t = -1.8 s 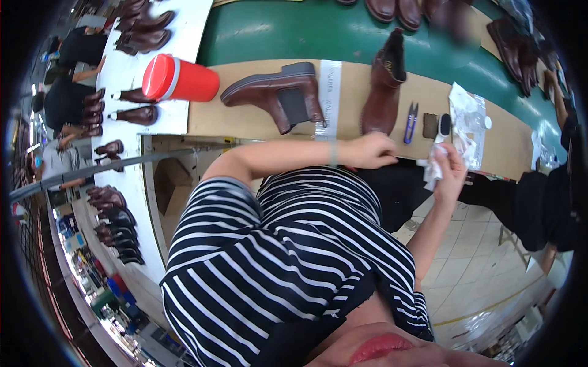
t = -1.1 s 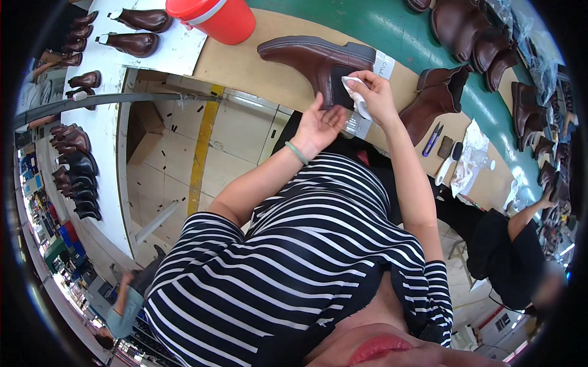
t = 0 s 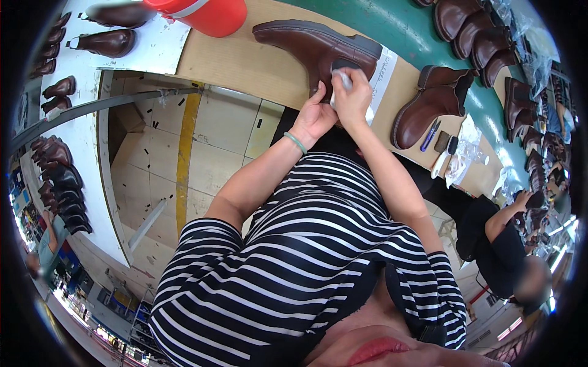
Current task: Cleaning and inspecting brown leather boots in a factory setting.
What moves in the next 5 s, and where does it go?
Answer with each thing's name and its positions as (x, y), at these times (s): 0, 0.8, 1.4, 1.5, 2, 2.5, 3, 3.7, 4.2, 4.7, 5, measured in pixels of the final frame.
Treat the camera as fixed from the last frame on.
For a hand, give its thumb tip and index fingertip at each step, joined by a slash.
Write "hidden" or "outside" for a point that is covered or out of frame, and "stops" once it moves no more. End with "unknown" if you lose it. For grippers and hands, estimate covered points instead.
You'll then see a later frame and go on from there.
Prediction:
small white cloth: (342, 83) (345, 98) (438, 181) (441, 183) (391, 141) (359, 95) (357, 105) (357, 109) (351, 101) (359, 105) (359, 111)
small brown rubbing pad: (442, 141) (442, 141) (442, 141) (447, 144) (395, 94) (346, 75) (344, 90) (344, 89) (344, 82) (349, 85) (348, 90)
left hand: (318, 82)/(340, 83) (330, 86)/(350, 92) (318, 80)/(328, 80) (320, 79)/(329, 78) (319, 79)/(331, 79) (323, 81)/(334, 79) (324, 84)/(337, 82) stops
right hand: (334, 78)/(340, 76) (337, 98)/(344, 95) (436, 144)/(442, 149) (439, 144)/(444, 149) (399, 106)/(395, 105) (344, 86)/(355, 81) (344, 92)/(350, 90) (343, 96)/(350, 96) (343, 93)/(350, 94) (346, 97)/(351, 96) (343, 101)/(350, 101)

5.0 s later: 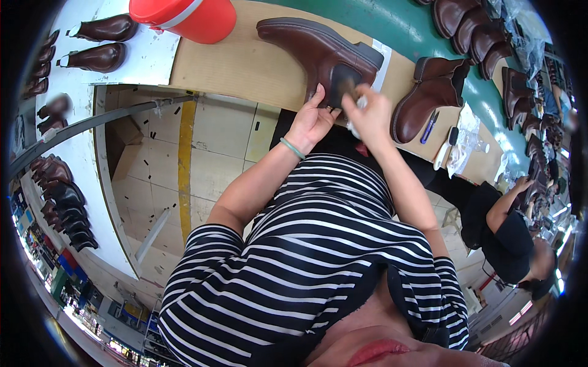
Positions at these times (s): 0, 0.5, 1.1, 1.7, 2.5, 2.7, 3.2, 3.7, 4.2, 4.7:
brown leather chelsea boot: (325, 53) (326, 59) (328, 55) (343, 60) (380, 59) (396, 51) (418, 82) (418, 73) (425, 78) (459, 79)
brown leather chelsea boot: (428, 95) (428, 95) (428, 95) (428, 95) (426, 105) (431, 104) (428, 90) (429, 90) (436, 96) (460, 94)
small white cloth: (358, 108) (349, 112) (354, 98) (453, 183) (455, 137) (453, 143) (449, 128) (454, 120) (458, 133) (486, 124)
small brown rubbing pad: (346, 88) (339, 98) (347, 80) (452, 141) (435, 143) stops
left hand: (319, 85)/(330, 81) (320, 86)/(331, 84) (319, 84)/(330, 82) (351, 92)/(358, 90) (357, 36)/(379, 29) (396, 30)/(412, 27) (429, 64)/(444, 36) outside outside outside
right hand: (342, 99)/(349, 99) (337, 102)/(346, 104) (343, 94)/(351, 95) (444, 144)/(453, 146) (444, 98)/(453, 76) (450, 97)/(464, 80) (421, 93)/(434, 63) (425, 85)/(433, 82) (427, 104)/(433, 96) (464, 94)/(467, 99)

